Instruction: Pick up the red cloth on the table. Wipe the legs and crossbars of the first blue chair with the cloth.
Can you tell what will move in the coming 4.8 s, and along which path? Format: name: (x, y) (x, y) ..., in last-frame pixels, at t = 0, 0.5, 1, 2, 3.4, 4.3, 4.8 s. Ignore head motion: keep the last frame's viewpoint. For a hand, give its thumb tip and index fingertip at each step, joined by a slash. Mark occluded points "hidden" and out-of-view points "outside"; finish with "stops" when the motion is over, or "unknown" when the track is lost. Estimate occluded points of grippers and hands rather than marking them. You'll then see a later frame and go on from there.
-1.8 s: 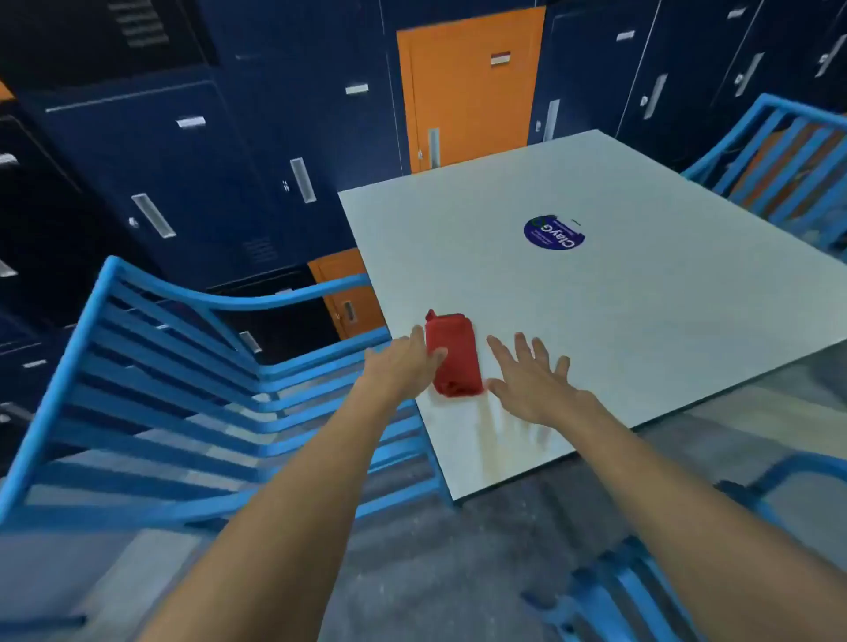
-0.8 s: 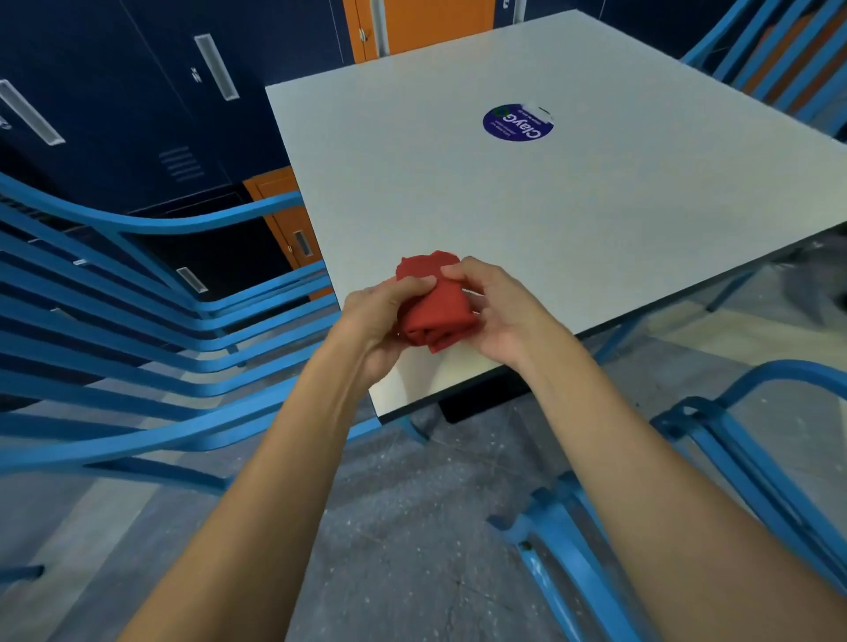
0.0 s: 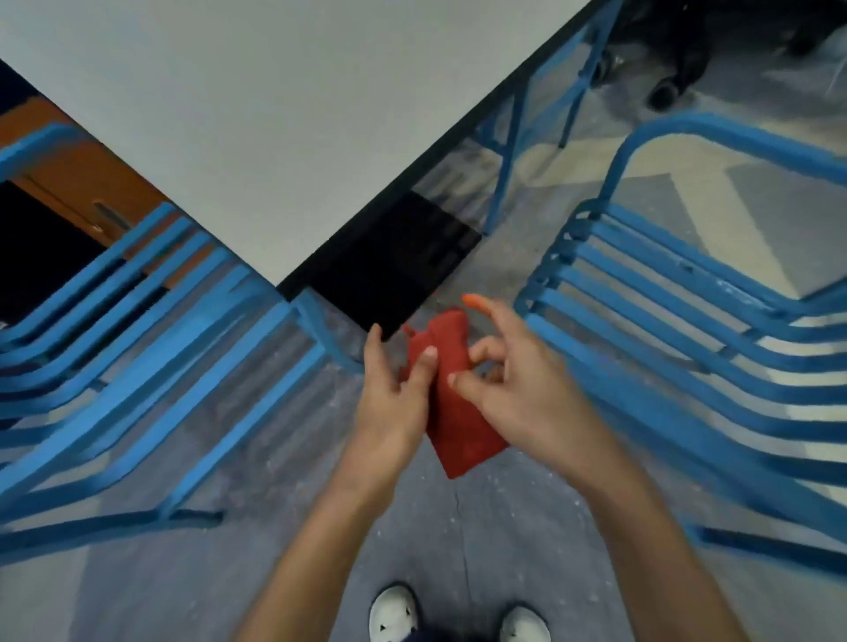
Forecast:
red cloth: (453, 393) (472, 471) (454, 444) (478, 426) (480, 426) (481, 428) (489, 424)
left hand: (431, 342)/(397, 311) (474, 447)/(486, 450) (445, 420)/(457, 426) (464, 414)/(465, 402) (467, 419)/(468, 403) (467, 418)/(474, 407) (475, 413)/(476, 398)
right hand: (447, 366)/(455, 289) (465, 472)/(457, 450) (485, 399)/(493, 376) (476, 392)/(487, 384) stops

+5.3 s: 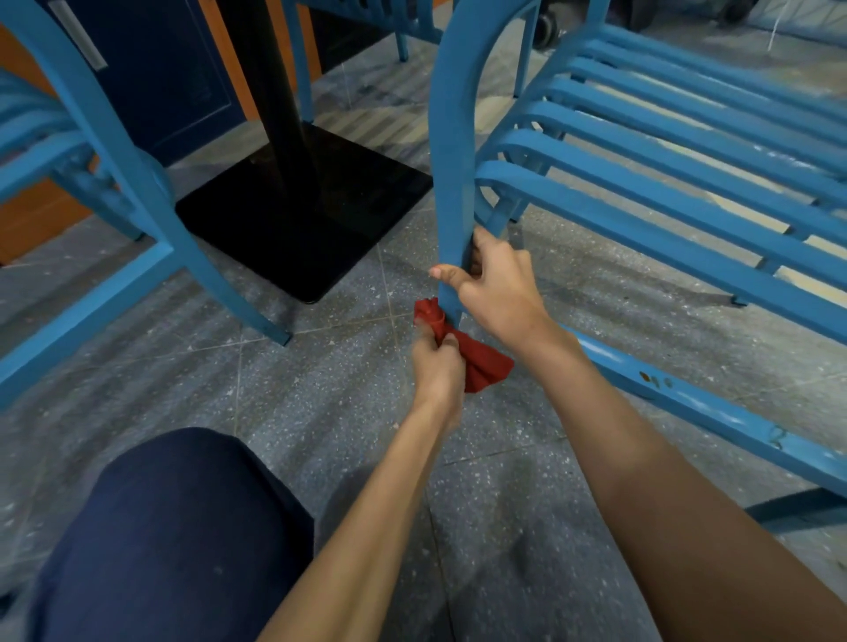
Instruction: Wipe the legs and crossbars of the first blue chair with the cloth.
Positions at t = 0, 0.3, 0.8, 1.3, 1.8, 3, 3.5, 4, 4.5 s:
red cloth: (470, 351) (456, 370) (457, 345) (459, 333) (446, 350) (468, 325) (465, 391) (481, 408) (426, 393)
left hand: (449, 340)/(442, 314) (442, 361)/(437, 343) (456, 354)/(421, 320) (454, 336)/(427, 309) (447, 364)/(424, 330) (445, 320)/(458, 278) (443, 363)/(470, 355) (435, 321)/(422, 325) (450, 319)/(457, 290)
right hand: (431, 263)/(449, 252) (429, 262)/(450, 251) (432, 263)/(451, 250) (430, 265)/(451, 254) (430, 265)/(449, 253) (435, 262)/(456, 252) (462, 395)/(476, 350) (498, 376)/(483, 380) (449, 366)/(433, 373)

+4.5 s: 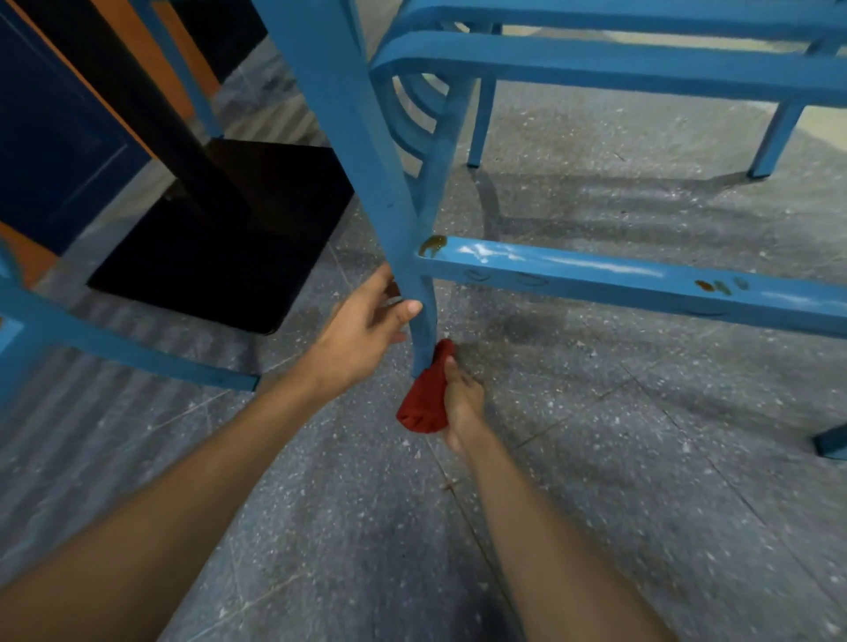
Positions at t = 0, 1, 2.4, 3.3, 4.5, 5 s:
red cloth: (426, 394) (422, 405) (424, 384) (431, 383) (426, 375) (419, 369)
right hand: (444, 355)/(427, 369) (435, 376)/(437, 368) (443, 354)/(440, 339) (444, 342)/(438, 336) (446, 339)/(445, 324) (439, 331)/(442, 314)

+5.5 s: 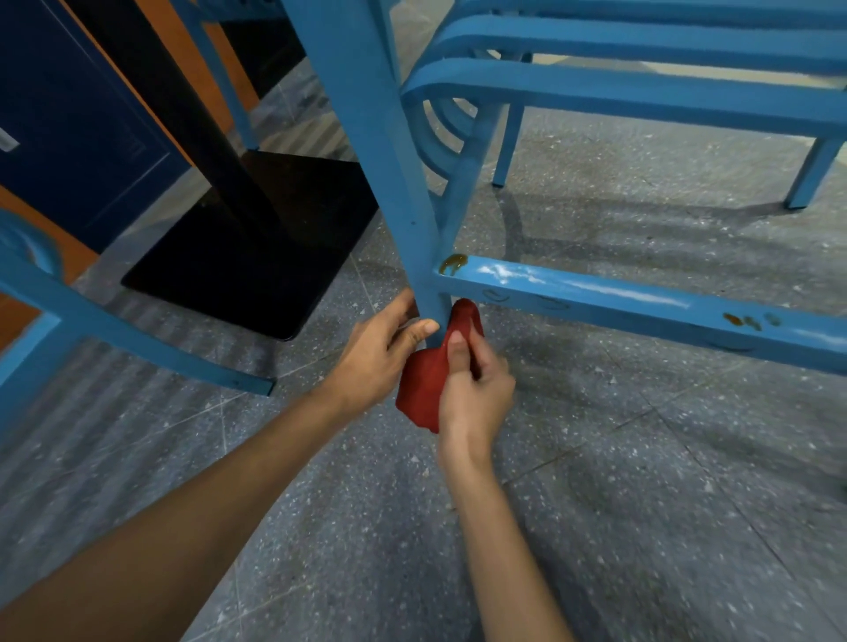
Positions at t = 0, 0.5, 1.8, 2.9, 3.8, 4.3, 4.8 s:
red cloth: (429, 375) (429, 369) (439, 364) (437, 364) (591, 426) outside outside
left hand: (435, 318)/(444, 283) (410, 336)/(443, 304) (390, 359)/(421, 267) (425, 287)/(432, 256) (459, 356)/(437, 371) outside/(823, 270) (719, 341)/(683, 252)
right hand: (455, 334)/(462, 318) (458, 320)/(455, 311) (465, 314)/(458, 302) (462, 311)/(454, 300) (542, 358)/(530, 341) outside outside

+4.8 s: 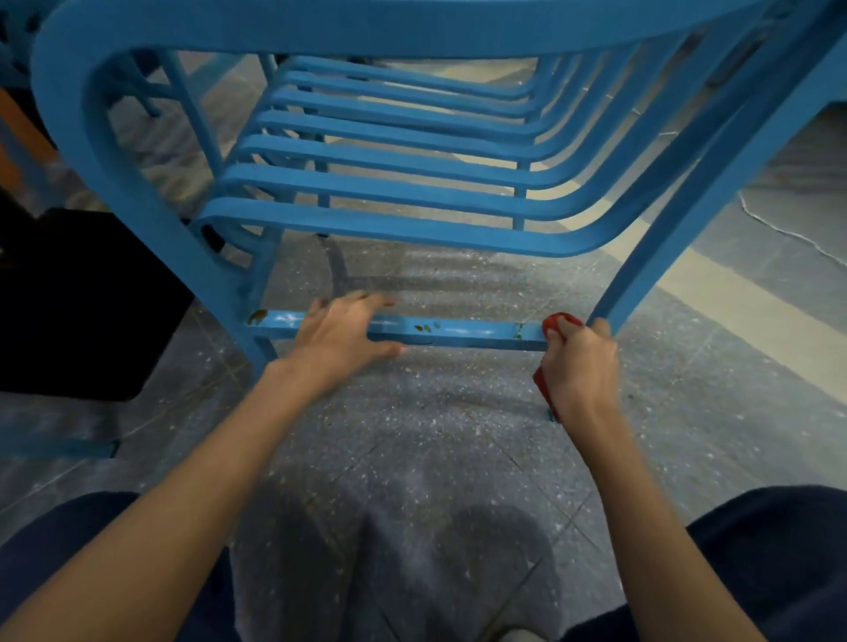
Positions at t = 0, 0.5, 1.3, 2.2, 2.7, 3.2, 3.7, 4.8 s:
red cloth: (548, 363) (540, 348) (542, 367) (517, 345) (503, 370) (477, 368) (477, 364) (448, 362)
left hand: (407, 343)/(392, 296) (380, 331)/(379, 314) stops
right hand: (561, 328)/(551, 326) (548, 338)/(540, 333) (543, 316)/(542, 328) (530, 336)/(520, 326) (509, 344)/(498, 323) (480, 329)/(475, 322) (486, 318)/(478, 327) (447, 312)/(443, 324)

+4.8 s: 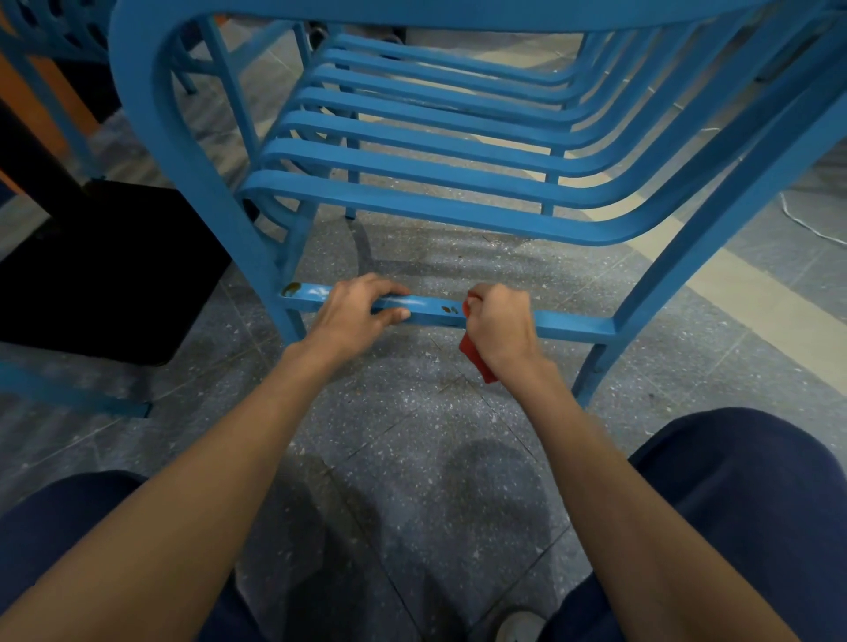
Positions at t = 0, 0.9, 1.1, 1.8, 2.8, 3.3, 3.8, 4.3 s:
red cloth: (472, 344) (474, 346) (462, 337) (414, 337) (399, 334) (382, 330) stops
left hand: (406, 309)/(407, 289) (376, 311)/(372, 285) (376, 312)/(372, 284) (378, 313)/(376, 284) (337, 287)/(337, 272) (260, 258)/(235, 238) (261, 253)/(254, 237) (264, 254)/(259, 239)
right hand: (474, 294)/(469, 306) (473, 303)/(461, 295) (467, 284)/(462, 295) (406, 292)/(405, 300) (388, 282)/(386, 294) (372, 276)/(369, 287) (369, 278)/(363, 285) (364, 279)/(362, 290)

